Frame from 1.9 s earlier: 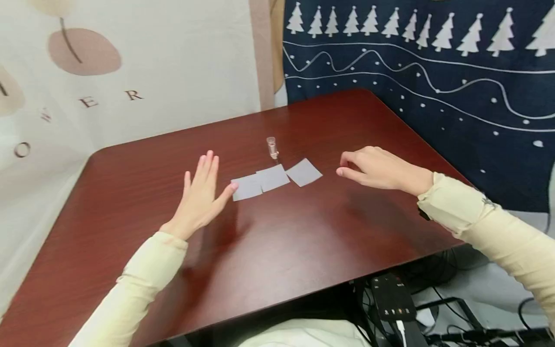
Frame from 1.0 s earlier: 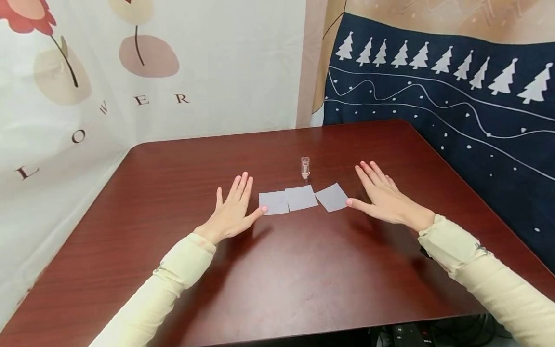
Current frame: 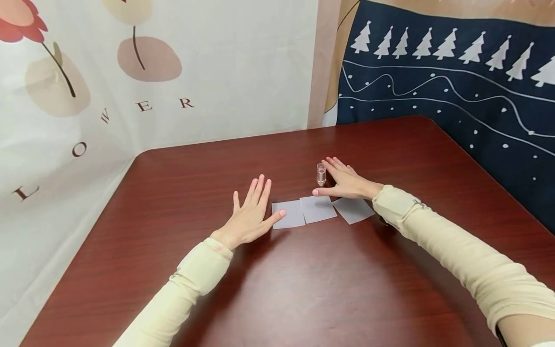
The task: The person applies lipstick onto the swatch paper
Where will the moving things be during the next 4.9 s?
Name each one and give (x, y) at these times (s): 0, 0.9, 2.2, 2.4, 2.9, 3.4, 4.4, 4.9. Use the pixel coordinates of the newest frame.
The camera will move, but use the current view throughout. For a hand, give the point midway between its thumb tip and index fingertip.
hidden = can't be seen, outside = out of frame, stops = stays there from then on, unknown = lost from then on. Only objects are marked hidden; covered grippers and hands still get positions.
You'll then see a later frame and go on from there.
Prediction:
rose-gold tube of red lipstick: (321, 179) (309, 183) (331, 172) (335, 173) (332, 168) (309, 168) (296, 167) (298, 161)
clear plastic lipstick cap: (321, 172) (297, 183) (260, 199) (259, 204) (252, 203) stops
left hand: (270, 196) (290, 182) (256, 202) (254, 209) (247, 193) (300, 164) (292, 158) (284, 198)
right hand: (313, 176) (304, 190) (321, 183) (322, 183) (324, 181) (306, 178) (295, 170) (290, 163)

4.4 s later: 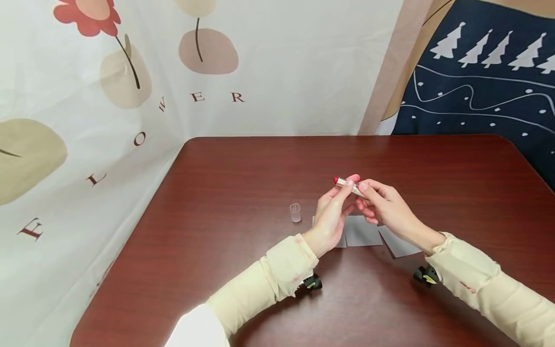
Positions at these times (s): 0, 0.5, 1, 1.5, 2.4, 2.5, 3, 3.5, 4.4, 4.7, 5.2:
rose-gold tube of red lipstick: (349, 186) (352, 180) (332, 204) (333, 205) (331, 208) (331, 208) (331, 209) (332, 210) (332, 214) (333, 216) (335, 218)
left hand: (349, 179) (333, 219) (312, 228) (312, 229) unknown
right hand: (350, 192) (345, 183) (322, 208) (322, 209) (322, 212) (321, 213) (322, 214) (323, 215) (323, 218) (324, 218) (326, 221)

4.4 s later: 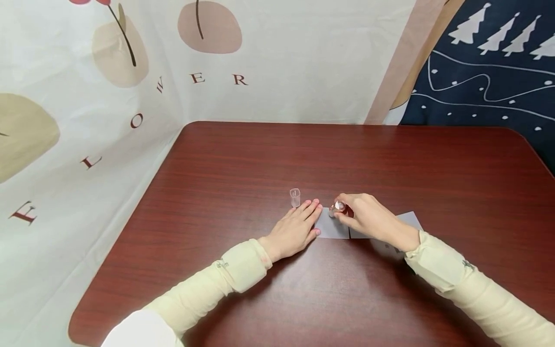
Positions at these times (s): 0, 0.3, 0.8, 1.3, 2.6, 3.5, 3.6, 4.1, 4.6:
rose-gold tube of red lipstick: (337, 207) (338, 209) (340, 211) (343, 214) (345, 220) (346, 222) stops
right hand: (328, 211) (328, 211) (331, 214) (334, 217) (335, 221) (336, 225) (336, 225) (336, 228) (336, 229)

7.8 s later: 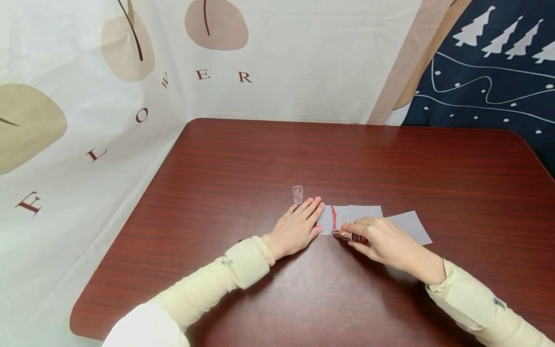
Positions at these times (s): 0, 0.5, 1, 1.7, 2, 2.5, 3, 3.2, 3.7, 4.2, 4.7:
rose-gold tube of red lipstick: (349, 235) (348, 236) (348, 237) (349, 238) (354, 224) (379, 208) (393, 208) stops
right hand: (339, 238) (339, 238) (339, 239) (340, 240) (345, 228) (378, 205) (387, 204) (386, 201) (383, 205) stops

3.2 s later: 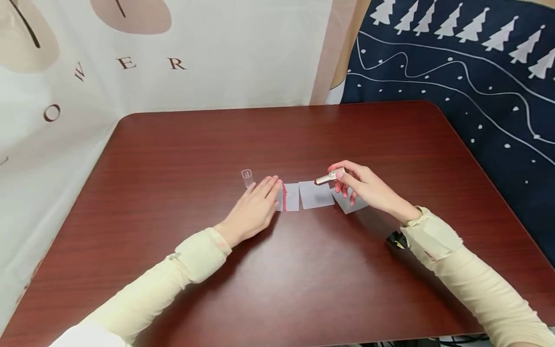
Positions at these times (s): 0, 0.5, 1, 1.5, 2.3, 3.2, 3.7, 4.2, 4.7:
left hand: (271, 192) (294, 189) (297, 193) (299, 198) stops
right hand: (324, 173) (323, 178) (321, 179) (321, 180) (322, 185) stops

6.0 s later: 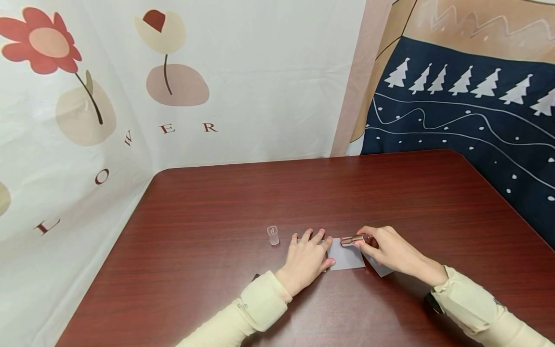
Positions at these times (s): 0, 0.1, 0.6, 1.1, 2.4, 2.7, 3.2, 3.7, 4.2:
rose-gold tube of red lipstick: (355, 240) (355, 240) (356, 241) (356, 243) (357, 246) (357, 246) (357, 248) stops
right hand: (348, 242) (348, 242) (348, 243) (348, 244) (350, 248) (350, 249) stops

